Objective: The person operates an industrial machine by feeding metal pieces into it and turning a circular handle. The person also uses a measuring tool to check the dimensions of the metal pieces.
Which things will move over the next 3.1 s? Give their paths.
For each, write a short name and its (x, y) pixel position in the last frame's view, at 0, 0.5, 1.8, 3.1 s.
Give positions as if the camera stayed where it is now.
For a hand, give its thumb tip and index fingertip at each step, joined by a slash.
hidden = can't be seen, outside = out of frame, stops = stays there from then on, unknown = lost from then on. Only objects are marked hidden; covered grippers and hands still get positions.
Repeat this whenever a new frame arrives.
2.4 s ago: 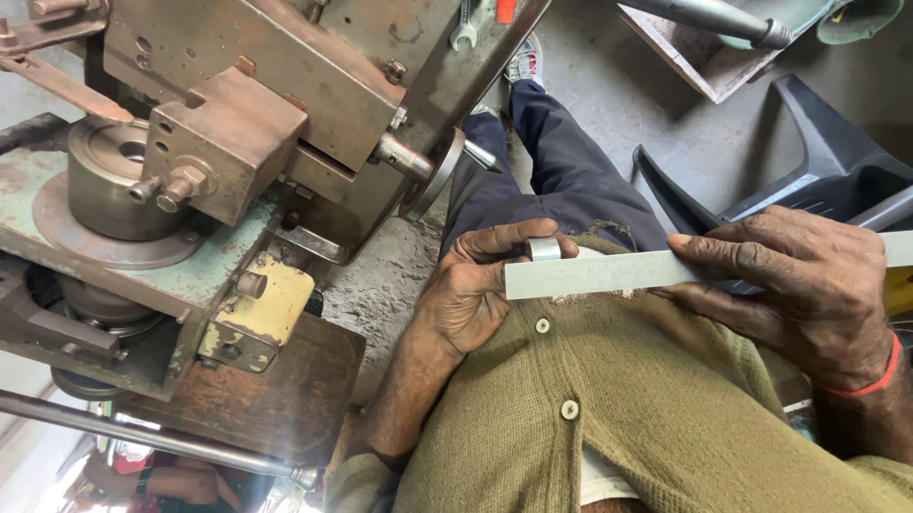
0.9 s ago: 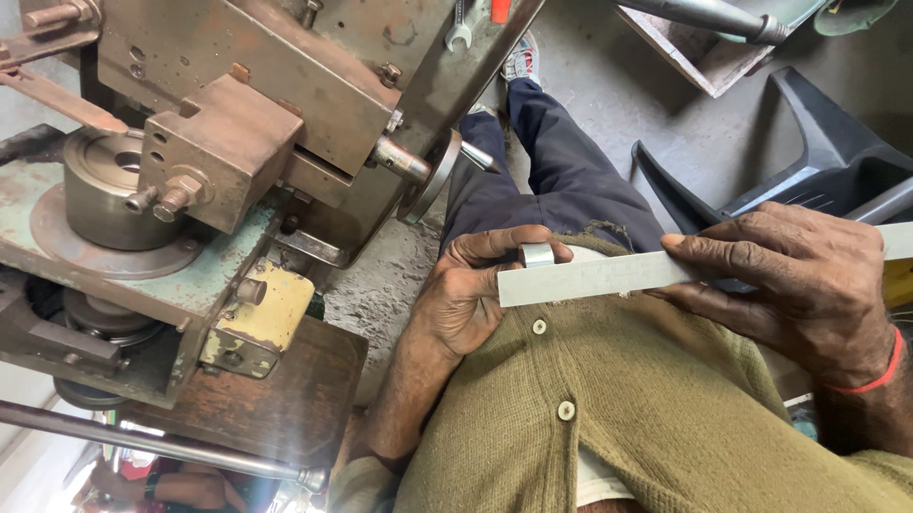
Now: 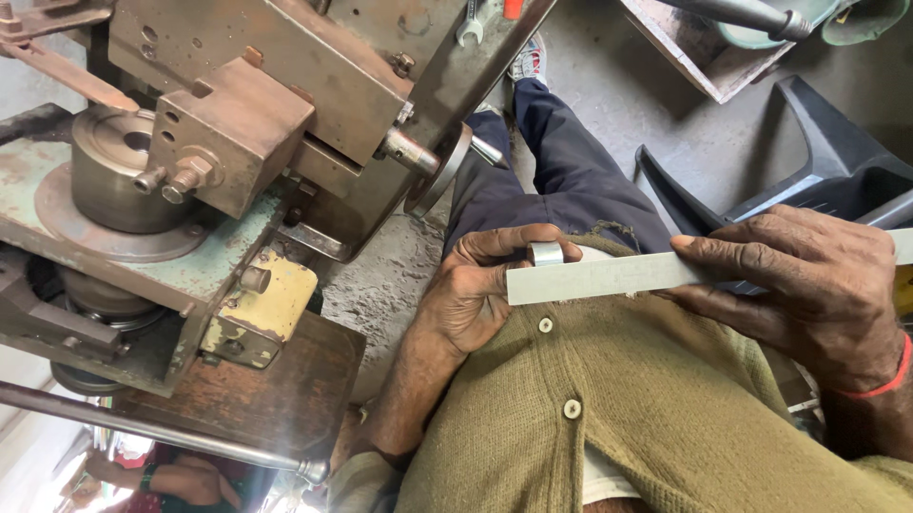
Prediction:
small shiny metal ring: (546, 254) (551, 255) (626, 209) hidden
long steel lever with red thread: (150, 429) (150, 429) (150, 429) (245, 445)
dark steel lever handle: (706, 4) (706, 4) (706, 4) outside
left hand: (519, 269)/(544, 234) (523, 268)/(551, 235) (652, 229)/(600, 164) (351, 403)/(289, 440)
right hand: (678, 294)/(685, 245) (682, 298)/(692, 246) (715, 188)/(689, 125) outside

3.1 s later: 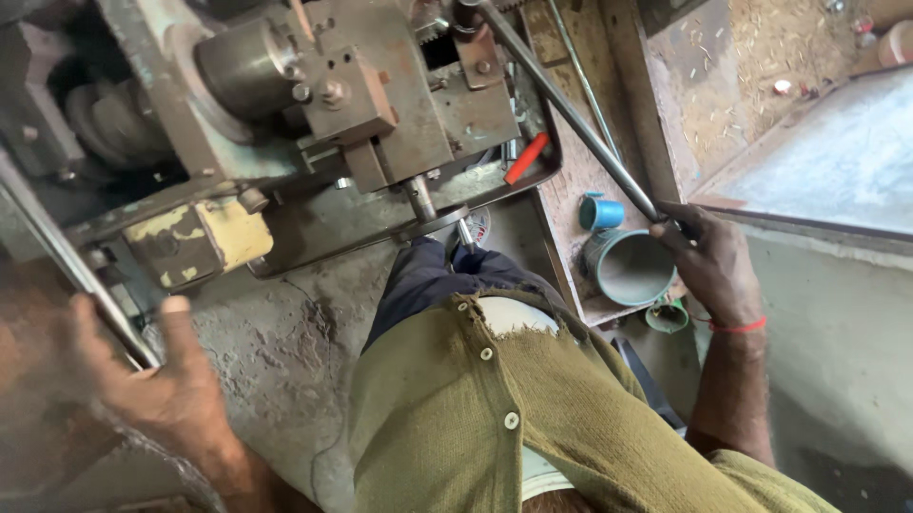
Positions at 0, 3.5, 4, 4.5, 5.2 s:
round handwheel with crank: (434, 224) (467, 223) (440, 205) (468, 223) (423, 196)
long steel lever with red thread: (60, 245) (64, 235) (69, 242) (72, 244) (84, 246)
dark steel lever handle: (573, 121) (601, 91) stops
left hand: (171, 307)/(73, 307) (50, 418)/(35, 426) (49, 419)/(34, 430) (49, 413)/(36, 421) (5, 441)/(19, 429)
right hand: (653, 230)/(663, 206) (462, 268)/(470, 269) (482, 257)/(489, 259) (483, 252)/(481, 247) (512, 218)/(491, 237)

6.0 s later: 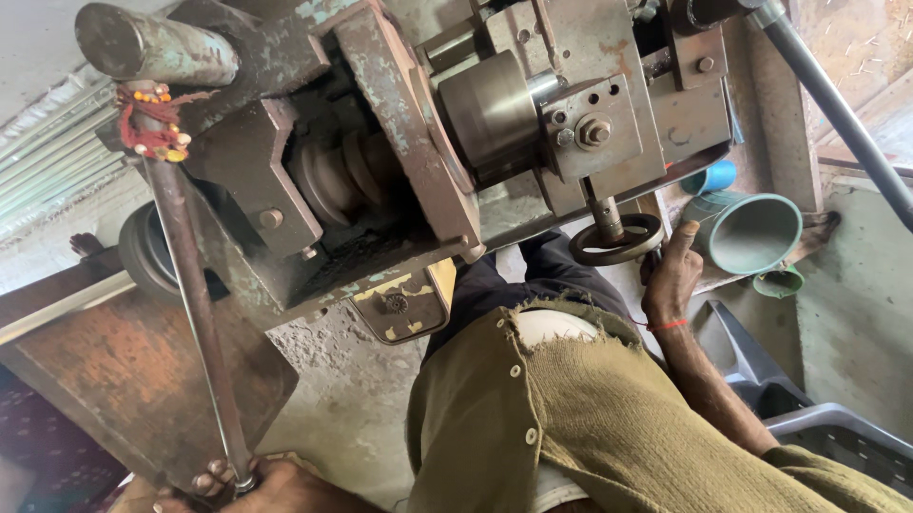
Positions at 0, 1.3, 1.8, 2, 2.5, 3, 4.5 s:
left hand: (159, 512)/(167, 491) (200, 486)/(156, 502) (235, 478)/(188, 504) (227, 486)/outside (189, 488)/(150, 504) (209, 486)/(182, 490) (220, 498)/outside
right hand: (699, 227)/(647, 262) (582, 270)/(580, 263) (575, 259)/(574, 255) (573, 255)/(576, 258) (585, 258)/(586, 252) (680, 233)/(635, 257) (586, 265)/(586, 257)

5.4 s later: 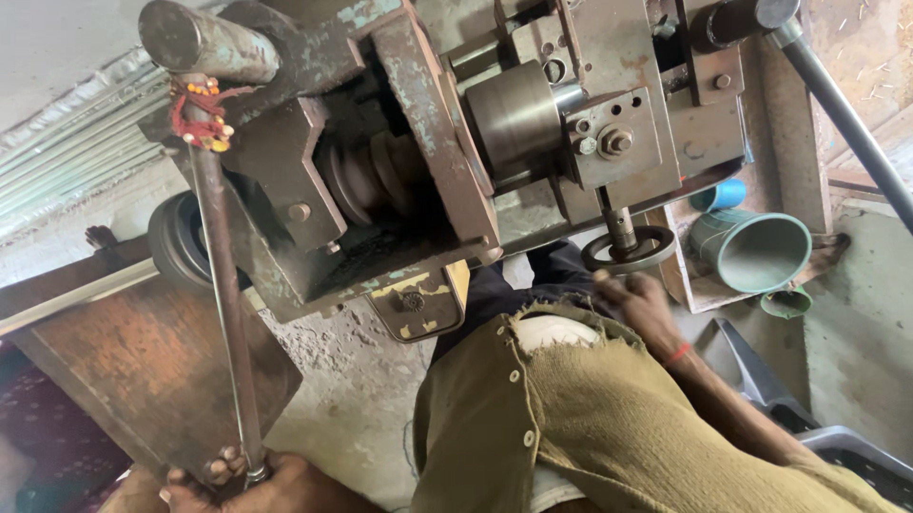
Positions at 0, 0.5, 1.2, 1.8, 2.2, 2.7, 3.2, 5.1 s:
left hand: (218, 460)/(172, 496) (219, 466)/(178, 490) (226, 463)/(178, 485) (252, 443)/(201, 480) (223, 463)/(172, 493) (220, 467)/(173, 491) (215, 467)/(169, 486) unknown
right hand: (608, 275)/(611, 288) (707, 238)/(661, 273) (591, 261)/(594, 263) (631, 265)/(634, 247) (601, 283)/(597, 291) (610, 277)/(615, 292) (694, 241)/(653, 270) (640, 265)/(638, 260)

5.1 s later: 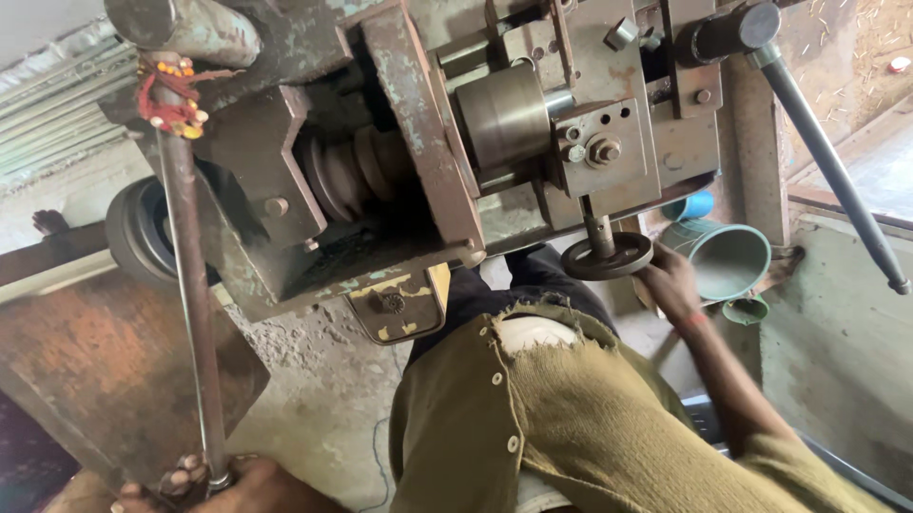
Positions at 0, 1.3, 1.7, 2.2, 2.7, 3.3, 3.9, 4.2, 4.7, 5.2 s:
right hand: (622, 265)/(619, 259) (589, 271)/(587, 286) (617, 283)/(604, 285) (583, 274)/(579, 269) (605, 270)/(595, 284) (678, 239)/(635, 266) (610, 256)/(607, 259) (581, 277)/(581, 277) (612, 283)/(608, 271) (642, 252)/(619, 275)

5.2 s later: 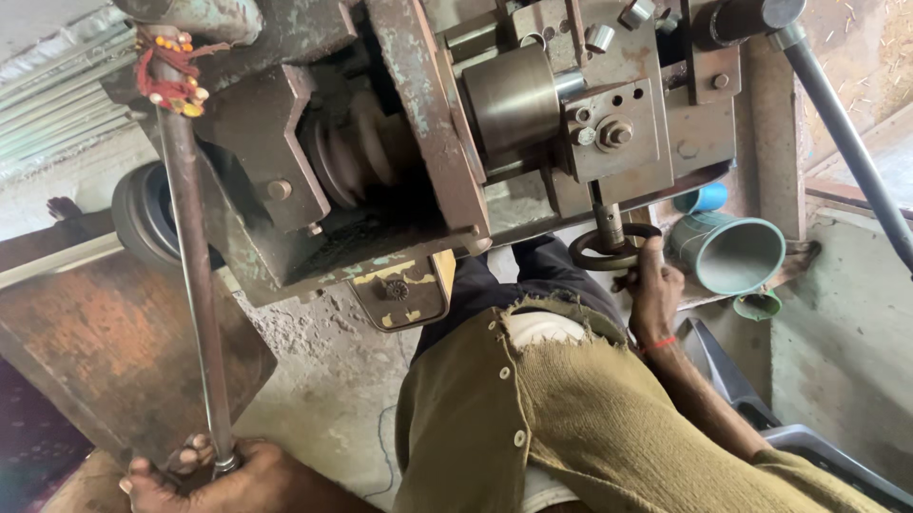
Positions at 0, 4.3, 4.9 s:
left hand: (181, 463)/(132, 472) (192, 468)/(133, 498) (186, 465)/(137, 484)
right hand: (652, 247)/(628, 270) (606, 260)/(600, 249) (599, 270)/(597, 267)

